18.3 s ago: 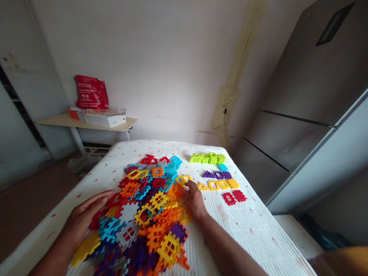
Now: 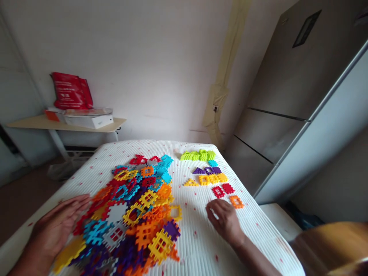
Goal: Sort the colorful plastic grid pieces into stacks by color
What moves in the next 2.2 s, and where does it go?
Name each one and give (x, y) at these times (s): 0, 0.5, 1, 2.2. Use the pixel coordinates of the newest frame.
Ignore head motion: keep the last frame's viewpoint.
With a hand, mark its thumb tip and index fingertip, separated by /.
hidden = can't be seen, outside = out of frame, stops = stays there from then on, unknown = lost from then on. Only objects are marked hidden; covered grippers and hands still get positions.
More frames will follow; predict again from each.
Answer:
right hand: (210, 209)/(208, 212) (176, 198)/(176, 203) (177, 197)/(175, 202) (169, 181)/(171, 173)

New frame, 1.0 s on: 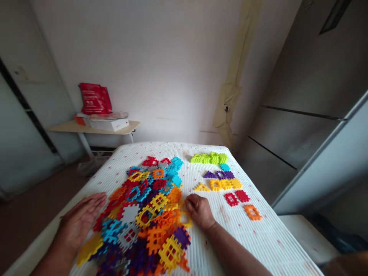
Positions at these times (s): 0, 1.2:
right hand: (188, 201)/(186, 206) (179, 184)/(181, 176)

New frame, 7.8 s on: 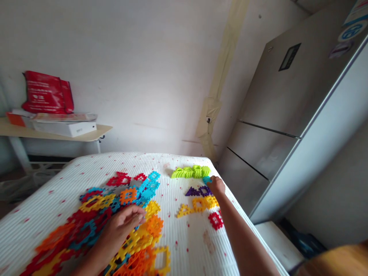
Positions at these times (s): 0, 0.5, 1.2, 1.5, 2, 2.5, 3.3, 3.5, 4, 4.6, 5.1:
turquoise window grid piece: (149, 186) (149, 186) (148, 185) (151, 186) (161, 184) (172, 197) (197, 180) stops
left hand: (144, 213)/(144, 215) (144, 213)/(144, 216) (148, 184)/(146, 183) (150, 186)/(146, 182) (153, 184)/(157, 187) (166, 199)/(170, 205) (113, 179)/(110, 177) (96, 187)/(96, 186) (108, 188)/(110, 188) (159, 178)/(159, 172) (155, 178)/(152, 173)
right hand: (210, 183)/(210, 180) (207, 182)/(208, 177) (167, 222)/(166, 228) (167, 223)/(167, 227) (175, 207)/(173, 209) (173, 206)/(174, 195) (200, 184)/(200, 182) (199, 184)/(200, 182) (199, 184)/(197, 183) (175, 240)/(176, 245) (172, 244)/(175, 248)

